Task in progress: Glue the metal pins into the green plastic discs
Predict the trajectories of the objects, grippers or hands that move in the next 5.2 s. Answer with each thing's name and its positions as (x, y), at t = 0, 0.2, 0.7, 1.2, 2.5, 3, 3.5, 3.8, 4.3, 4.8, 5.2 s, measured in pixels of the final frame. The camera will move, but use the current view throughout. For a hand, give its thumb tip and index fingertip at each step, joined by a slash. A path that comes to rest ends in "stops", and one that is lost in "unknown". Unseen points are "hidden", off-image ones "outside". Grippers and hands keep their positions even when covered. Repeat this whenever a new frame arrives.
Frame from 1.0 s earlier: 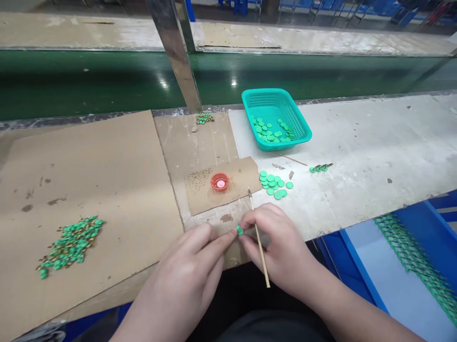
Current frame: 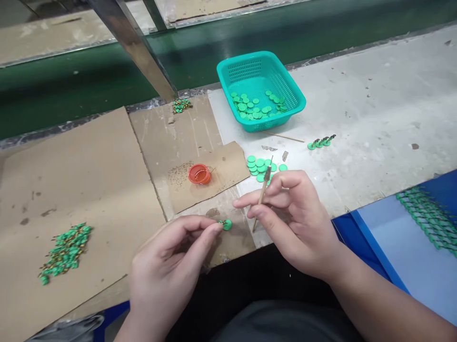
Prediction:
wooden glue applicator stick: (262, 194) (263, 193) (264, 192) (263, 192) (237, 186) (225, 195) (195, 203) (207, 192) (239, 186) (242, 186) (241, 192)
left hand: (215, 225)/(212, 231) (215, 222)/(214, 230) (216, 223)/(212, 232) (215, 221)/(211, 229) (220, 232)/(225, 232) (214, 233)/(223, 231) (213, 234)/(222, 228) (212, 234)/(221, 232) stops
right hand: (252, 210)/(268, 199) (255, 206)/(269, 196) (255, 205)/(269, 198) (255, 206)/(268, 198) (246, 212)/(240, 220) (237, 214)/(222, 214) (231, 216)/(214, 230) (231, 212)/(219, 221) (241, 208)/(245, 218) (239, 209)/(244, 216) (236, 212)/(241, 221)

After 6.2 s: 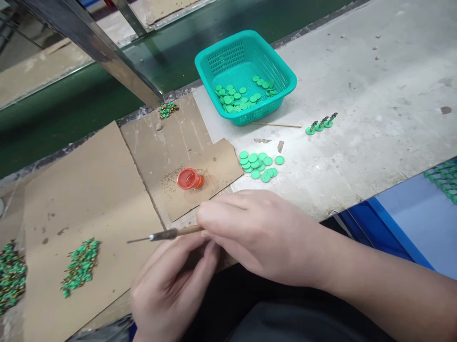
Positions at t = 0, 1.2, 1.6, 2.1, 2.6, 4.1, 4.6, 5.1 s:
wooden glue applicator stick: (175, 233) (207, 213) (235, 208) (243, 207) (225, 219) (265, 183) (371, 157) (334, 223)
green plastic disc: hidden hidden (222, 230) hidden hidden (260, 235) (260, 235) (291, 275)
green and bronze pin figure: hidden hidden (221, 234) hidden hidden (264, 242) (264, 242) (276, 271)
left hand: (207, 241)/(214, 237) (208, 240)/(216, 239) (212, 238)/(219, 239) (215, 235)/(221, 234) (215, 234)/(222, 238) (228, 249)/(236, 236) (267, 223)/(256, 206) (269, 286)/(269, 298)
right hand: (213, 226)/(221, 249) (220, 227)/(228, 245) (227, 228)/(233, 239) (218, 237)/(229, 244) (219, 235)/(231, 255) (239, 201)/(247, 209) (337, 157)/(328, 168) (309, 272)/(289, 248)

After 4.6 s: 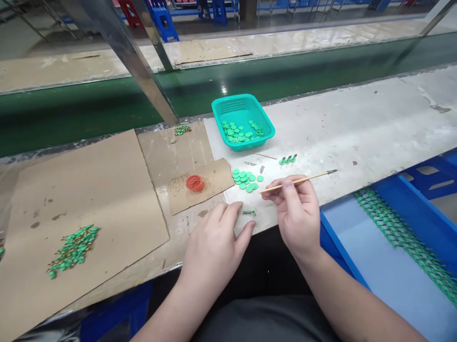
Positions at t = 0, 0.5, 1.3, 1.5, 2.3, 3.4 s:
wooden glue applicator stick: (298, 181) (282, 213) (286, 258) (280, 263) (281, 283) (380, 246)
green plastic disc: (254, 213) (256, 240) (250, 309) (244, 322) outside (300, 153)
green and bronze pin figure: (248, 213) (249, 243) (234, 316) (229, 328) (228, 341) (302, 148)
left hand: (246, 221)/(241, 209) (244, 245)/(242, 258) (217, 315)/(227, 327) (217, 320)/(226, 336) (217, 326)/(226, 330) (309, 143)/(300, 137)
right hand: (284, 178)/(282, 184) (267, 243)/(257, 226) (239, 335)/(247, 301) outside/(242, 303) outside/(241, 329) (362, 242)/(341, 243)

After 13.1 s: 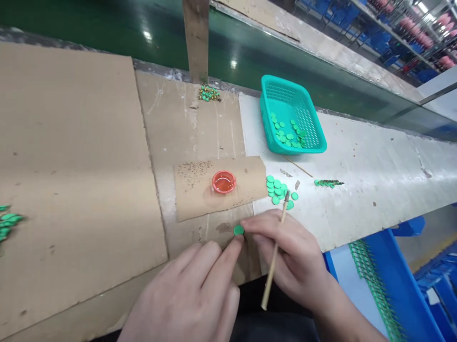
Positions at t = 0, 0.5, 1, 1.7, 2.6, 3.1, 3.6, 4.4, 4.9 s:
wooden glue applicator stick: (276, 247) (267, 251) (321, 339) (295, 232) (325, 208) (318, 214) (316, 224) (254, 209) (245, 237)
green and bronze pin figure: hidden (201, 265) (257, 331) (238, 239) (234, 237) (235, 237) (237, 238) hidden hidden
left hand: (221, 271)/(239, 245) (198, 269)/(198, 263) (251, 341)/(246, 338) (235, 245)/(228, 244) (232, 241)/(223, 244) (233, 240)/(226, 241) (229, 248)/(235, 245) (227, 244)/(240, 244) (227, 245)/(233, 247)
right hand: (258, 236)/(241, 231) (254, 244)/(247, 255) (261, 331)/outside (287, 242)/(278, 207) (310, 214)/(308, 220) (306, 223)/(302, 223) (296, 232)/(291, 240) (260, 229)/(254, 241) (259, 239)/(251, 257)

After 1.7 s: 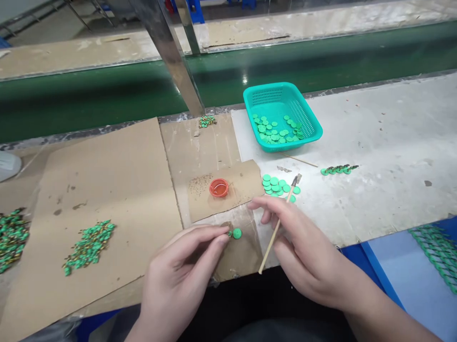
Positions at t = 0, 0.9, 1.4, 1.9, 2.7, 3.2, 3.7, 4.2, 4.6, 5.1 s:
wooden glue applicator stick: (278, 224) (299, 198) (296, 204) (302, 215) (239, 207) (231, 231) (251, 216) (245, 224) (238, 226) (277, 194)
left hand: (225, 238)/(225, 238) (228, 236)/(225, 239) (230, 235)/(227, 237) (229, 242)/(233, 239) (227, 239)/(236, 239) (227, 240)/(232, 241) (227, 239)/(233, 237) (230, 240)/(236, 237) (230, 239)/(233, 238) (228, 235)/(226, 232)
right hand: (278, 235)/(253, 203) (285, 205)/(278, 211) (285, 214)/(277, 214) (279, 224)/(273, 232) (245, 223)/(241, 234) (246, 233)/(239, 247) (251, 230)/(251, 244) (248, 236)/(247, 251) (247, 234)/(247, 251) (260, 214)/(259, 219)

